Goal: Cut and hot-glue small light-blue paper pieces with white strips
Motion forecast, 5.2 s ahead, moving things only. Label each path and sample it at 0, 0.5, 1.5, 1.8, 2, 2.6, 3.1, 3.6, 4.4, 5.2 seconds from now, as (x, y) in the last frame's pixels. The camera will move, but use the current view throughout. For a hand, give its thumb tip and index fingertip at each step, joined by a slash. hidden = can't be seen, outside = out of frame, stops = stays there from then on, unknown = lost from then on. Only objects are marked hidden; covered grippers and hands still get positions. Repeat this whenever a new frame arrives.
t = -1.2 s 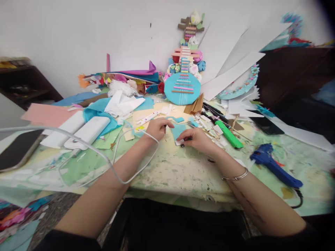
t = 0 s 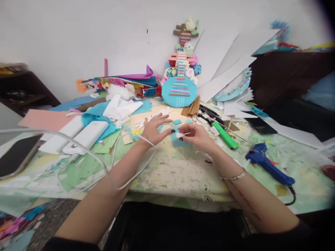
small white foam piece: (179, 135) (180, 134) (177, 129) (178, 131) (176, 131) (176, 129) (177, 131) (178, 131) (176, 126) (175, 126)
gold-handled scissors: hidden hidden (202, 135) (202, 135) (202, 133) (203, 133) (194, 146) (195, 146) (220, 134) (220, 134)
blue hot glue gun: (266, 162) (266, 162) (266, 162) (266, 162) (266, 162) (266, 162) (266, 162) (266, 162) (266, 162) (282, 151)
left hand: (175, 129)/(173, 122) (182, 140)/(182, 131) (182, 135)/(177, 128) (183, 136)/(180, 129) (180, 134)/(179, 128) (180, 132)/(178, 126) (181, 134)/(179, 128) (181, 135)/(179, 129) (177, 128)/(176, 123) (177, 127)/(173, 124)
right hand: (180, 139)/(178, 132) (180, 138)/(180, 126) (275, 155)/(272, 153) (219, 144)/(214, 140) (206, 138)/(204, 136) (195, 139)/(193, 136) (182, 147)/(186, 148) (183, 148)/(188, 154) (230, 139)/(226, 136) (278, 160)/(280, 156)

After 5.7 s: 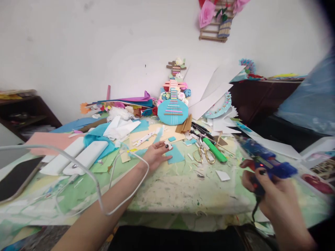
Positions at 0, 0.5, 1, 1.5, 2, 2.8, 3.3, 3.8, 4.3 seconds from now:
small white foam piece: (169, 145) (173, 153) (172, 154) (171, 152) (170, 152) (172, 154) (174, 157) (172, 156) (172, 154)
blue hot glue gun: (270, 166) (203, 164) (197, 165) (200, 168) (201, 167) (201, 166) (200, 166) (199, 169) (199, 170)
left hand: (169, 146)/(167, 143) (176, 158)/(173, 151) (175, 160)/(173, 154) (174, 158)/(171, 150) (173, 156)/(171, 151) (176, 159)/(173, 154) stops
right hand: (253, 166)/(249, 167) (201, 173)/(196, 181) (198, 174)/(202, 195) (198, 177)/(205, 200) (200, 175)/(207, 197) (200, 175)/(207, 197) (199, 175)/(207, 197) (197, 177)/(204, 199) (196, 180)/(204, 197)

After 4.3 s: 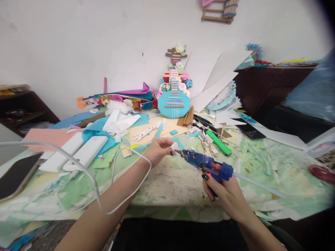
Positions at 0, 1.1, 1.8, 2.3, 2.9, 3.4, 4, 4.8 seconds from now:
right hand: (202, 174)/(210, 191) (206, 173)/(215, 196) (204, 171)/(209, 188) stops

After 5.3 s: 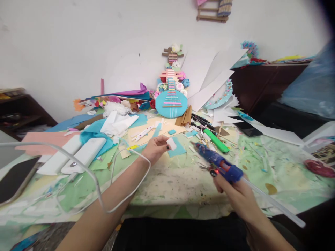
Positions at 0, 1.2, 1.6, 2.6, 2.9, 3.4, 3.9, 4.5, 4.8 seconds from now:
small white foam piece: (172, 144) (178, 145) (175, 147) (174, 144) (174, 142) (172, 148) (171, 150) stops
left hand: (174, 147)/(172, 142) (179, 149)/(178, 146) (176, 150)/(176, 149) (165, 163)/(172, 153) (166, 174)/(175, 154) (166, 177)/(174, 156) unknown

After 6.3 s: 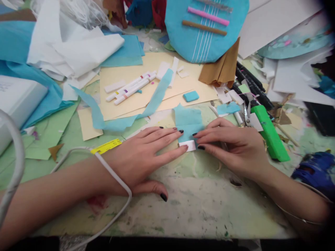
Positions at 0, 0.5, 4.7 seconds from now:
long light-blue paper strip: (131, 121) (131, 121) (153, 94)
left hand: (169, 196)/(189, 149) (168, 191)/(191, 149) (196, 136)/(169, 123)
right hand: (203, 144)/(198, 146) (207, 138)/(203, 141) unknown

